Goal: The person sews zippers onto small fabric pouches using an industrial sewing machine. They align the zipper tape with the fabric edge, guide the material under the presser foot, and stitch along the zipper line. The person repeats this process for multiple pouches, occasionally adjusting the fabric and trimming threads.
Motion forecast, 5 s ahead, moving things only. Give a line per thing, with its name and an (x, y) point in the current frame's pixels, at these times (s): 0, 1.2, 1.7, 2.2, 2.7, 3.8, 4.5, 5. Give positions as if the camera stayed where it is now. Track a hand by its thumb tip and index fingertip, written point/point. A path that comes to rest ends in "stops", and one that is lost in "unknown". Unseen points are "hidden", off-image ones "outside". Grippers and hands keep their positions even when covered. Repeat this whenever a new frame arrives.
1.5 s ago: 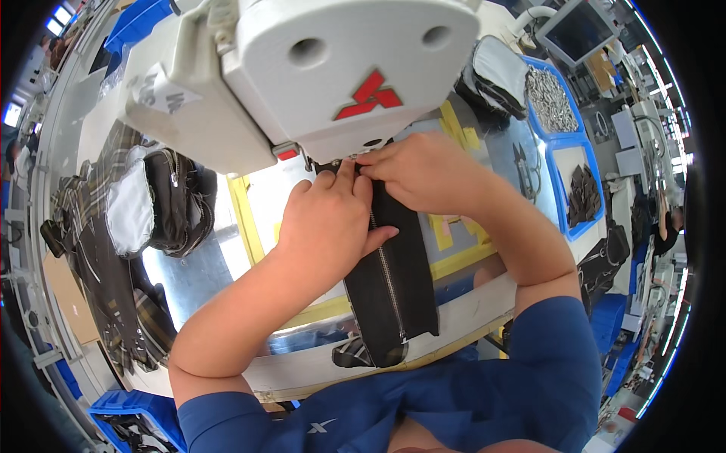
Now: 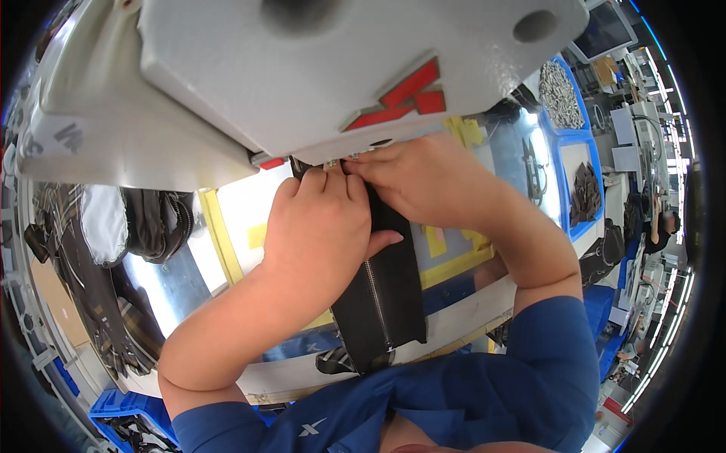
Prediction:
black zippered pouch panel with plaid lining: (372, 272) (397, 263) (395, 254) (400, 260) stops
metal D-ring with tab: hidden hidden hidden (548, 91) (383, 169) hidden hidden hidden
left hand: (384, 241)/(342, 183) (372, 235)/(360, 177) (373, 223)/(365, 178) (382, 229)/(382, 191) (388, 233)/(383, 178) (386, 234)/(382, 173) (383, 236)/(379, 171) (384, 232)/(376, 170)
right hand: (381, 183)/(356, 167) (390, 186)/(378, 178) (539, 94)/(541, 96) (542, 102)/(540, 89) (399, 168)/(393, 162) (408, 176)/(393, 158) (396, 176)/(389, 157) (398, 174)/(389, 159)

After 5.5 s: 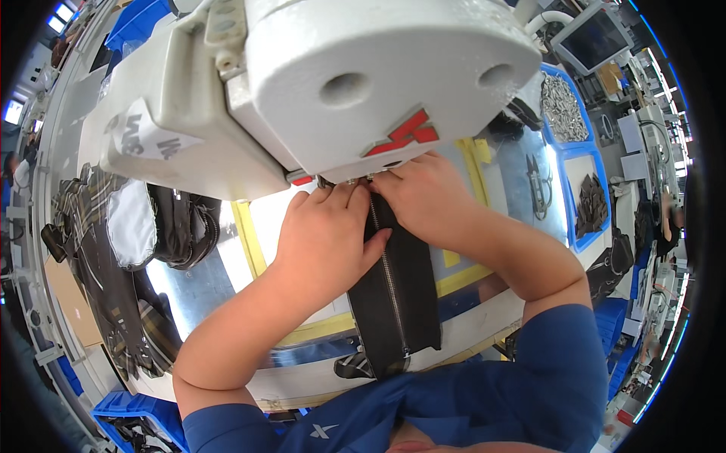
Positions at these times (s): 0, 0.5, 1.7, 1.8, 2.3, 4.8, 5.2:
black zippered pouch panel with plaid lining: (389, 274) (386, 278) (387, 283) (389, 284) (390, 285) (406, 322) (406, 322)
small pouch end piece with pale gray lining: (130, 223) (130, 223) (130, 223) (130, 223) (130, 223) (424, 296) (412, 263)
left hand: (375, 236)/(360, 190) (377, 239)/(364, 191) (391, 295)/(355, 189) (391, 296)/(354, 188) (394, 289)/(354, 181) (375, 341)/(377, 331) (344, 229)/(335, 210)
right hand: (390, 197)/(382, 181) (392, 209)/(388, 193) (373, 255)/(379, 180) (371, 261)/(380, 179) (371, 256)/(378, 173) (375, 252)/(355, 210) (385, 225)/(376, 203)

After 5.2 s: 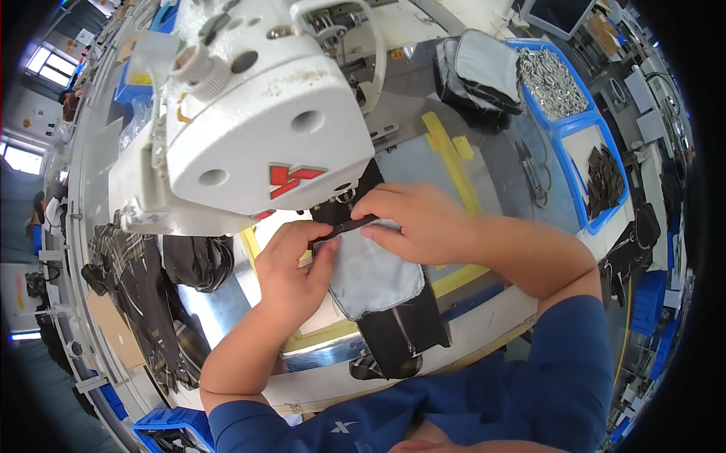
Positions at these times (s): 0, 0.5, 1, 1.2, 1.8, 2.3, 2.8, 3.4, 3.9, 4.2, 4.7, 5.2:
small pouch end piece with pale gray lining: (372, 270) (367, 265) (365, 271) (364, 269) (366, 269) (369, 269) (367, 272) (357, 239) (356, 237) (352, 236) (357, 235) (357, 231)
left hand: (336, 244)/(325, 228) (339, 241)/(335, 235) (341, 246)/(339, 240) (341, 248)/(339, 239) (343, 245)/(341, 238) (347, 246)/(344, 238) (346, 245)/(344, 240) (316, 200)/(311, 189) (306, 202)/(299, 188) (306, 198)/(299, 185) (312, 203)/(306, 187) (314, 205)/(309, 188)
right hand: (372, 236)/(360, 218) (377, 235)/(368, 224) (372, 241)/(363, 234) (373, 240)/(364, 232) (372, 238)/(363, 229) (367, 240)/(363, 231) (365, 234)/(367, 232) (355, 182)/(367, 178) (354, 177)/(365, 176) (352, 178)/(360, 173) (364, 176)/(367, 170) (361, 174)/(372, 170)

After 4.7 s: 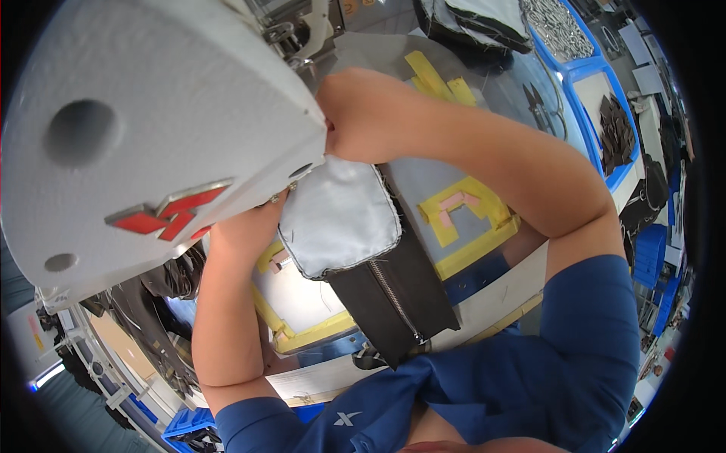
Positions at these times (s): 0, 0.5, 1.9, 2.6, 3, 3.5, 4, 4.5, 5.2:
black zippered pouch panel with plaid lining: (382, 280) (382, 280) (382, 280) (393, 276) (387, 274) (383, 280) (385, 282) (384, 282) (404, 272)
small pouch end piece with pale gray lining: (339, 215) (340, 211) (350, 207) (367, 205) (365, 205) (361, 211) (360, 211) (352, 209) (351, 192)
left hand: (283, 179)/(274, 162) (286, 181)/(276, 163) (280, 196)/(273, 173) (378, 275)/(343, 188) (368, 263)/(342, 186) (353, 269)/(335, 196) (356, 268)/(337, 197) (355, 269)/(336, 203) (382, 282)/(382, 222)
right hand: (340, 139)/(343, 131) (335, 137)/(350, 129) (344, 135)/(347, 128) (342, 134)/(355, 124) (344, 131)/(350, 127) (347, 139)/(353, 136) (336, 138)/(349, 130) (341, 140)/(337, 135) (356, 119)/(341, 110)

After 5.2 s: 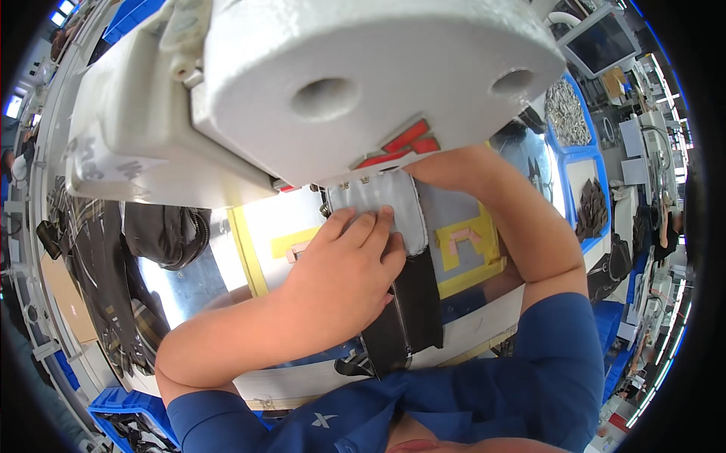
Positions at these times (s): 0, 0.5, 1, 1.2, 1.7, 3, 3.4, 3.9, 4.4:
black zippered pouch panel with plaid lining: (403, 289) (396, 287) (407, 279) (407, 282) (337, 338) (355, 264) (342, 241) (358, 265) (404, 327)
small pouch end piece with pale gray lining: (377, 207) (373, 205) (403, 207) (405, 211) (135, 320) (394, 414) (386, 374) (388, 380) (400, 379)
metal D-ring with tab: hidden hidden hidden hidden (224, 330) (401, 405) (387, 362) (384, 366) (387, 349)
left hand: (381, 295)/(398, 240) (380, 287)/(398, 237) (388, 263)/(387, 251) (397, 254)/(393, 249) (70, 320)/(89, 328) (403, 390)/(434, 314) (329, 258)/(330, 204) (356, 261)/(350, 213) (400, 296)/(402, 242)
right hand: (399, 146)/(386, 135) (387, 153)/(395, 150) (433, 191)/(435, 183) (444, 230)/(444, 214) (418, 339)/(414, 319) (410, 386)/(370, 370) (398, 358)/(380, 337) (399, 358)/(381, 334) (430, 278)/(405, 237)

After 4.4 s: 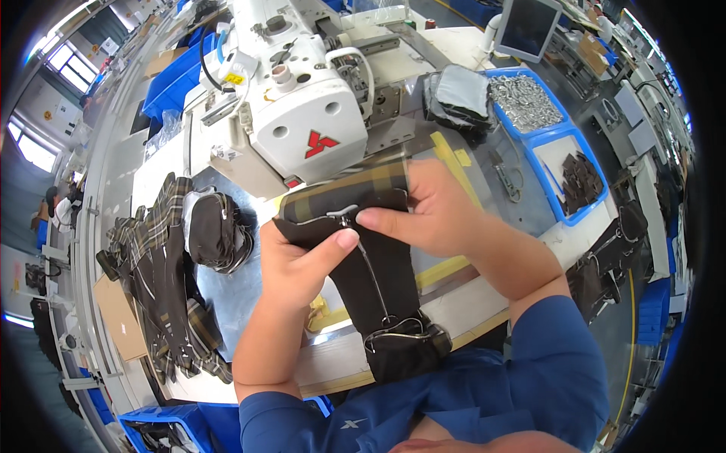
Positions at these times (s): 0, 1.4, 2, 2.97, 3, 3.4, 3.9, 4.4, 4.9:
black zippered pouch panel with plaid lining: (366, 260) (385, 237) (389, 243) (377, 254) (376, 256) (357, 264) (356, 251) (363, 269) (362, 262)
left hand: (354, 232)/(349, 201) (368, 272)/(374, 266) (368, 290)/(384, 283) (347, 283)/(375, 279) (348, 285)/(377, 282) (368, 297)/(376, 311) (361, 291)/(363, 290) (361, 330)/(337, 289) (349, 308)/(353, 286)
right hand: (366, 216)/(345, 194) (379, 261)/(358, 220) (384, 266)/(365, 234) (399, 260)/(364, 205) (398, 257)/(369, 221) (400, 275)/(395, 265) (402, 280)/(393, 263) (404, 294)/(410, 282) (404, 300)/(405, 289)

